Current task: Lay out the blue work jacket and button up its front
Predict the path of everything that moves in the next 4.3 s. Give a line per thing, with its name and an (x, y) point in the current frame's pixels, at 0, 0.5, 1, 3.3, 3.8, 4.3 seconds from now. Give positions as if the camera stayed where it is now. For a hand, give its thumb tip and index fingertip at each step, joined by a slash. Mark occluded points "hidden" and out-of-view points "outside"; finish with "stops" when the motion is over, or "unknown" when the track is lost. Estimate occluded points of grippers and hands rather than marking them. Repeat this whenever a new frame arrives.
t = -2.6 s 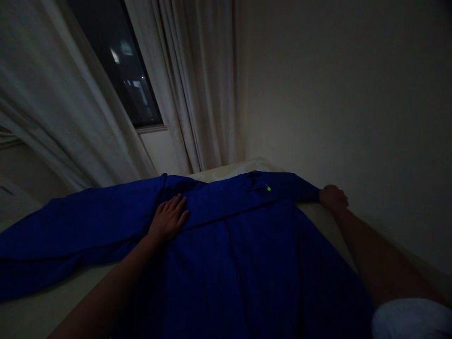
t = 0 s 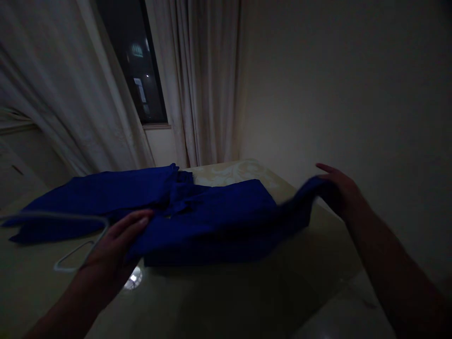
plain blue work garment: (219, 224) (220, 217) (267, 225) (270, 174) stops
blue work jacket with neon stripes: (106, 192) (106, 192) (106, 192) (175, 209) (212, 187) (223, 232)

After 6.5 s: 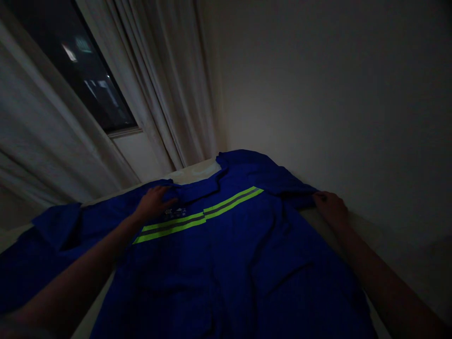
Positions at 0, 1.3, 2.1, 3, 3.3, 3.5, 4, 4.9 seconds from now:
blue work jacket with neon stripes: (215, 254) (222, 244) (213, 257) (215, 267) (214, 272) (212, 267) (218, 267) (216, 273)
left hand: (171, 198)/(167, 190) (195, 172)/(184, 164) (208, 199)/(208, 196) (206, 226)/(207, 211) (207, 231)/(209, 223) (204, 232)/(209, 224) (202, 231)/(208, 226) (203, 231)/(212, 224)
right hand: (314, 195)/(314, 195) (313, 195)/(313, 197) (312, 195)/(312, 196) (311, 188)/(312, 181) (208, 224)/(222, 226) (204, 226)/(211, 225) (216, 219)/(214, 215) (213, 224)/(213, 220)

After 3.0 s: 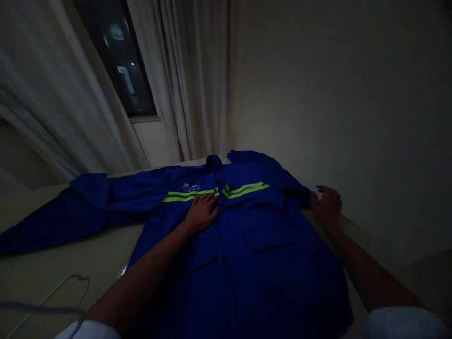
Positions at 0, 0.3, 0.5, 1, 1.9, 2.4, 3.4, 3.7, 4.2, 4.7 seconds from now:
left hand: (218, 208)/(220, 197) (219, 213)/(221, 206) (216, 213)/(221, 208) (215, 212)/(220, 209) (216, 212)/(224, 208) (213, 211)/(223, 208) (213, 212)/(224, 206) (223, 218)/(223, 202) (224, 228)/(225, 230) (225, 233)/(227, 237)
right hand: (314, 190)/(316, 185) (224, 205)/(233, 210) (217, 208)/(222, 208) (228, 204)/(226, 201) (225, 207)/(225, 204) (225, 209)/(223, 205) (233, 203)/(231, 198) (219, 225)/(220, 219) (231, 239)/(232, 238) (229, 243)/(232, 239)

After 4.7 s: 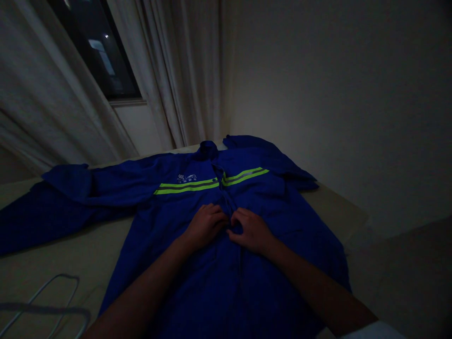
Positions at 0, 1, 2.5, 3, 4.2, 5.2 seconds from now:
left hand: (224, 221)/(226, 225) (226, 227)/(225, 227) (224, 227)/(223, 230) (224, 225)/(223, 227) (226, 231)/(225, 230) (223, 230)/(226, 228)

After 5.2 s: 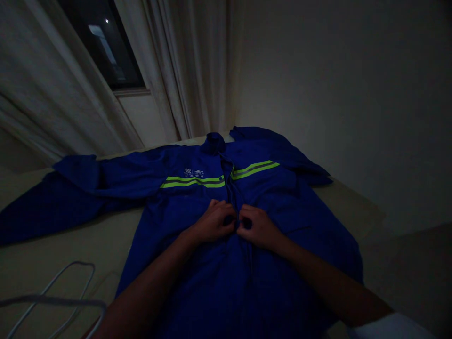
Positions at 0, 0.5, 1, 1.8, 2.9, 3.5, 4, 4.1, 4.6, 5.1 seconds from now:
left hand: (232, 223)/(235, 222) (232, 222)/(237, 222) (232, 222)/(236, 222) (233, 223)/(236, 221) (236, 223)/(236, 222) (239, 215)/(234, 222) (236, 221)/(237, 218) (236, 222)/(238, 219) (235, 223)/(238, 223) (234, 207)/(237, 208)
right hand: (242, 226)/(243, 226) (242, 223)/(242, 225) (242, 222)/(243, 224) (242, 221)/(243, 222) (243, 221)/(242, 220) (242, 221)/(241, 213) (243, 221)/(240, 214) (242, 222)/(241, 213) (243, 222)/(240, 211) (245, 215)/(240, 207)

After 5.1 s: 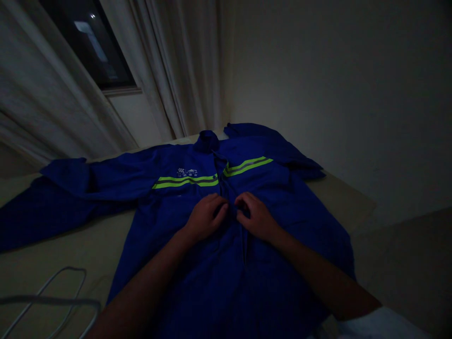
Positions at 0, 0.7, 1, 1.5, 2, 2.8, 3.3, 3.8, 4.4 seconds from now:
blue work jacket with neon stripes: (228, 224) (222, 208) (222, 211) (226, 224) (227, 228) stops
left hand: (227, 205)/(230, 205) (214, 166)/(212, 157) (208, 169)/(211, 159) (219, 221)/(223, 216) (232, 235)/(244, 230) (234, 244)/(240, 241) (235, 243)/(235, 245) stops
right hand: (238, 212)/(233, 204) (211, 186)/(214, 171) (215, 180)/(213, 171) (248, 230)/(238, 217) (244, 252)/(247, 236) (251, 238)/(247, 237) (248, 239)/(247, 238) (247, 239)/(244, 238) (251, 250)/(253, 255)

